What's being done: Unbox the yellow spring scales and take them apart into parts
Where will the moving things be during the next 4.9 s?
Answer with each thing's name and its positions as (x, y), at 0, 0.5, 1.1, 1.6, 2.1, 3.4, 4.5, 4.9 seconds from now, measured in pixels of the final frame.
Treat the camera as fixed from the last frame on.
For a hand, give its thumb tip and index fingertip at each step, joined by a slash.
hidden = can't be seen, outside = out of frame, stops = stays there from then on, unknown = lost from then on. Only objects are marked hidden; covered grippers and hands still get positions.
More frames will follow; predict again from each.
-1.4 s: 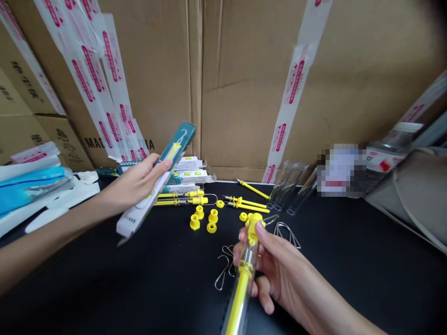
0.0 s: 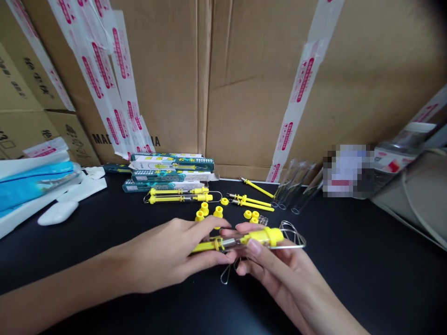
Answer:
yellow spring scale with clear tube: (222, 244) (180, 197) (182, 182) (180, 187) (181, 189) (182, 189) (179, 204) (179, 204)
small yellow adjusting nut: (279, 235) (218, 197) hidden hidden hidden hidden hidden hidden
metal wire loop handle: (291, 239) (227, 203) (201, 185) hidden hidden hidden hidden hidden
yellow tube end cap: (265, 237) (210, 197) (208, 178) (205, 186) (205, 188) hidden (210, 205) (208, 204)
left hand: (223, 259)/(228, 226) (176, 206)/(176, 193) (186, 185)/(179, 181) (184, 189)/(177, 179) (184, 196)/(174, 184) (200, 197)/(211, 187) (203, 231)/(209, 204) (205, 231)/(216, 205)
right hand: (249, 235)/(235, 227) (246, 231)/(235, 212) (239, 245)/(231, 233) (236, 245)/(232, 241) (238, 247)/(233, 245) (236, 258)/(223, 258) (249, 234)/(237, 231) (240, 226)/(226, 208)

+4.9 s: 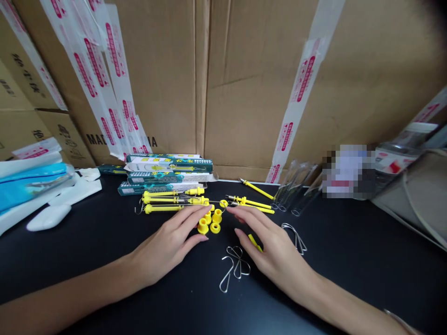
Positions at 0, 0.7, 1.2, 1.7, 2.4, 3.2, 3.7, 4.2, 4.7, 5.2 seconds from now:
yellow spring scale with clear tube: (176, 207) (177, 206) (176, 203) (198, 260) (201, 272) (198, 262) (198, 260) (199, 257) (198, 258) (199, 262)
small yellow adjusting nut: hidden hidden hidden (252, 273) (262, 279) (252, 267) (252, 259) (249, 257) (249, 258) (252, 263)
metal wire loop handle: hidden hidden hidden (217, 254) (221, 258) (226, 263) hidden hidden hidden hidden
yellow tube end cap: (207, 208) (204, 207) (203, 205) (235, 269) (244, 277) (239, 264) (236, 258) (235, 255) (235, 258) (237, 263)
left hand: (203, 236)/(214, 208) (187, 213)/(194, 195) (186, 210)/(180, 203) (198, 262)/(197, 246) (214, 295)/(207, 271) (213, 275)/(207, 259) (211, 270)/(206, 256) (211, 264)/(205, 252) (210, 266)/(204, 256) (210, 271)/(206, 256)
right hand: (240, 230)/(225, 212) (247, 217)/(233, 212) (256, 225)/(242, 220) (262, 268)/(251, 265) (268, 298)/(258, 290) (262, 271)/(256, 273) (253, 264)/(250, 254) (252, 265)/(250, 259) (255, 263)/(253, 276) (252, 266)/(258, 277)

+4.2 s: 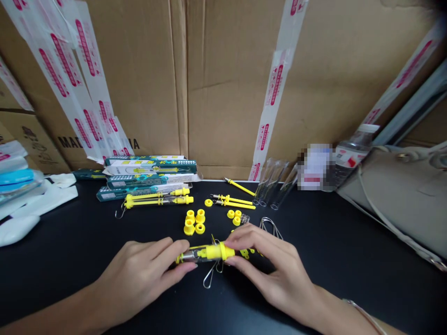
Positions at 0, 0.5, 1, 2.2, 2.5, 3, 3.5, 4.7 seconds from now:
right hand: (231, 258)/(228, 253) (233, 256)/(231, 268) (231, 260)/(237, 268) (229, 254)/(232, 256) (230, 250)/(228, 257) (228, 245)/(224, 248) (225, 256)/(226, 242) (232, 248)/(230, 253)

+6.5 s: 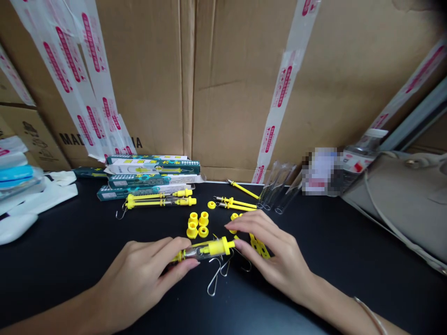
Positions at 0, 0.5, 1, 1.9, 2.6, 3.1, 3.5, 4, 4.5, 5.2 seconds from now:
yellow spring scale with clear tube: (179, 255) (183, 262) (184, 263) (186, 256) (179, 254) (176, 254) (166, 266) (162, 271) (162, 275) (156, 265)
metal wire loop handle: (212, 248) (217, 256) (236, 267) (244, 258) (234, 262) (220, 290) (218, 308) (220, 312) (223, 314) (213, 282)
yellow tube end cap: (219, 247) (224, 258) (225, 265) (224, 256) (216, 268) (205, 277) (206, 291) (207, 299) (208, 300) (202, 274)
left hand: (193, 260)/(190, 250) (197, 271)/(193, 258) (193, 265)/(197, 254) (196, 263)/(196, 249) (172, 257)/(202, 248) (196, 266)/(203, 259) (209, 311)/(205, 271) (200, 302)/(201, 280) (201, 305)/(202, 279) (200, 276)/(201, 259)
right hand: (236, 242)/(227, 229) (228, 268)/(220, 246) (226, 263)/(229, 254) (241, 243)/(234, 238) (234, 262)/(217, 249) (225, 273)/(215, 275) (223, 283)/(210, 279) (222, 288)/(227, 318) (224, 289)/(227, 319) (215, 298)/(216, 303)

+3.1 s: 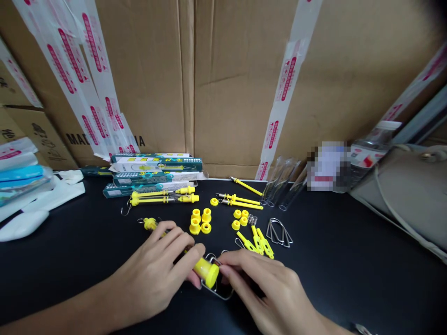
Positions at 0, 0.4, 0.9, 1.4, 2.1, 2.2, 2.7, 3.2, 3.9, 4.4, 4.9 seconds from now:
yellow spring scale with clear tube: (179, 249) (169, 260) (166, 265) (166, 268) (160, 260) (160, 260) (160, 258) (161, 260) (159, 270) (158, 278) (159, 278)
metal wire loop handle: (222, 284) (220, 301) (222, 305) (225, 307) (216, 277) (216, 273) (218, 266) (218, 268) (218, 274) (227, 282) (227, 284)
yellow tube end cap: (207, 272) (209, 285) (209, 293) (211, 293) (205, 269) (205, 267) (206, 262) (207, 266) (209, 275) (215, 283) (216, 285)
left hand: (198, 260)/(205, 255) (211, 304)/(208, 266) (203, 295)/(204, 274) (204, 298)/(205, 273) (202, 270)/(204, 254) (201, 268)/(203, 254) (202, 265)/(203, 253) (202, 266)/(205, 254) (205, 276)/(207, 260) (196, 290)/(208, 265) (193, 295)/(209, 266)
right hand: (227, 268)/(217, 270) (225, 277)/(213, 273) (224, 282)/(230, 312) (226, 283)/(230, 313) (217, 292)/(219, 296) (221, 286)/(213, 292) (230, 291)/(208, 276) (226, 282)/(218, 296) (215, 285)/(222, 304) (222, 301)/(237, 330) (229, 307)/(239, 330)

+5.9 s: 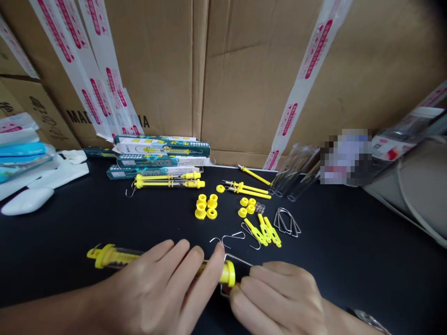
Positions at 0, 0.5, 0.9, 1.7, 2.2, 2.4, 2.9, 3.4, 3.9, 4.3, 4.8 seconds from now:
yellow spring scale with clear tube: (164, 264) (165, 267) (166, 267) (169, 268) (165, 262) (163, 259) (162, 253) (162, 251) (162, 251) (170, 250) (160, 249)
metal wire loop handle: (239, 274) (238, 276) (237, 277) (240, 281) (239, 250) (255, 220) (290, 210) (288, 220) stops
yellow tube end cap: (228, 273) (226, 274) (224, 277) (223, 281) (215, 279) (213, 274) (212, 261) (211, 259) (212, 258) (222, 253) (238, 239)
left hand: (202, 281)/(217, 255) (201, 273)/(219, 253) (199, 274)/(218, 254) (212, 274)/(214, 257) (207, 272)/(208, 257) (216, 272)/(206, 254) (219, 266)/(203, 254) (219, 264)/(201, 256) (216, 261)/(206, 249) (210, 255)/(218, 234) (204, 247)/(213, 230)
right hand: (242, 286)/(246, 315) (239, 287)/(246, 314) (238, 287)/(246, 313) (241, 283)/(252, 317) (250, 274)/(240, 272) (274, 234)/(256, 241) (296, 209)/(287, 219) (293, 206)/(291, 208) (239, 251)/(244, 254) (223, 264)/(220, 245) (236, 243)/(224, 230)

